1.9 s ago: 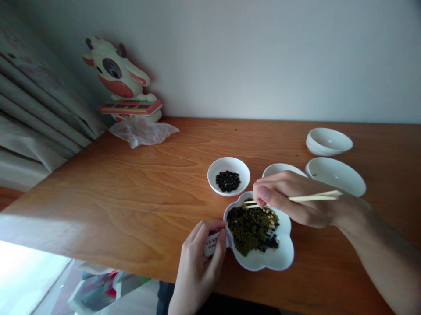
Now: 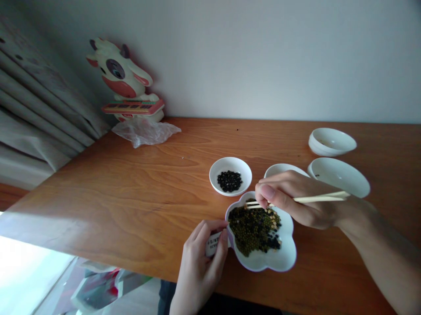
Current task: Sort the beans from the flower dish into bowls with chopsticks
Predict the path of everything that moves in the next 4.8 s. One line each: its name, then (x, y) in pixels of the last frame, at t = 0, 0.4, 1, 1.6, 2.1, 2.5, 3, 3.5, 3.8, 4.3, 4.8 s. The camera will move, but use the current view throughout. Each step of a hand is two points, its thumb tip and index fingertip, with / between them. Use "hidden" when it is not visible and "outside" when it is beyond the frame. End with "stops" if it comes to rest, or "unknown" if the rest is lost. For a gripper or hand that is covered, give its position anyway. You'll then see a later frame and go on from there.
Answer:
pair of wooden chopsticks: (297, 200) (296, 200) (297, 199) (298, 200) (295, 205) (316, 208) (344, 230) (343, 235) (339, 250) (331, 263) (324, 250)
flower-shaped dish with handle: (261, 232) (261, 232) (261, 232) (261, 232) (261, 232) (261, 232) (265, 233) (271, 257) (267, 248) (263, 246) (262, 243)
left hand: (224, 234)/(229, 227) (225, 233)/(229, 227) (225, 234)/(229, 228) (225, 234)/(229, 227) (225, 234)/(229, 228) (226, 233)/(226, 222) (229, 232)/(223, 248) (227, 237)/(220, 264) (226, 234)/(216, 263) (226, 234)/(215, 262) (229, 235)/(220, 259)
right hand: (260, 194)/(271, 211) (259, 193)/(270, 210) (259, 193)/(271, 210) (260, 193)/(274, 210) (253, 198)/(266, 208) (277, 198)/(286, 213) (352, 211)/(321, 228) (359, 213)/(326, 235) (347, 235)/(321, 259) (324, 249)/(310, 263) (304, 241)/(293, 253)

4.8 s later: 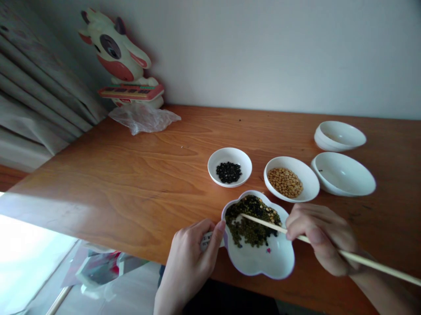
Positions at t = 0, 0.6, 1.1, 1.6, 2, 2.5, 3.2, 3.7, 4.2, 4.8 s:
pair of wooden chopsticks: (322, 246) (317, 222) (310, 228) (308, 222) (300, 227) (303, 222) (293, 228) stops
left hand: (225, 226)/(215, 248) (223, 229)/(219, 225) (226, 242)/(224, 219) (238, 273)/(230, 226) (240, 270)/(228, 225) (228, 269)/(220, 222) (211, 225)/(204, 234) stops
right hand: (302, 235)/(290, 246) (300, 215)/(294, 228) (307, 223)/(285, 231) (312, 212)/(294, 225) (290, 220)/(286, 234) (320, 209)/(292, 222) (330, 217)/(282, 231) (324, 212)/(281, 231) stops

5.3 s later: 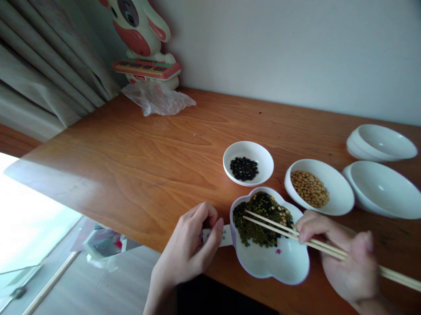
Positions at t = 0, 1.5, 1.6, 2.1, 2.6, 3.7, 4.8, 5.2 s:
pair of wooden chopsticks: (322, 246) (332, 224) (334, 226) (343, 226) (364, 236) (356, 227) (363, 233) (325, 227)
right hand: (379, 241)/(304, 247) (291, 202)/(289, 226) (294, 203)/(292, 228) (298, 209)/(294, 235) (301, 212)/(299, 239) (308, 200)/(294, 234) (288, 208)/(298, 235) (263, 208)/(285, 234)

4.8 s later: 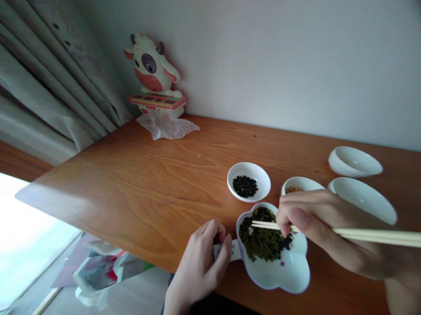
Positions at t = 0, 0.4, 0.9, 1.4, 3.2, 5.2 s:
pair of wooden chopsticks: (333, 232) (311, 231) (310, 232) (325, 223) (356, 193) hidden
right hand: (283, 217)/(294, 240) (265, 219)/(284, 241) (266, 222)/(283, 240) (277, 209)/(288, 237) (370, 162)/(308, 196) unknown

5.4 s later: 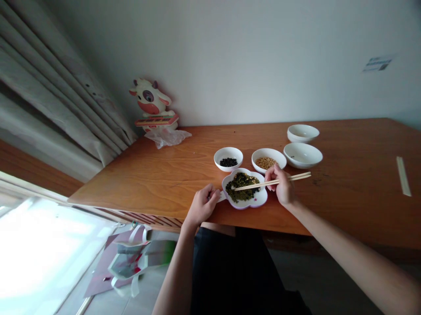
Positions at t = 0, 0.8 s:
pair of wooden chopsticks: (273, 182) (268, 150)
right hand: (262, 171)/(258, 164) (248, 144)/(258, 164)

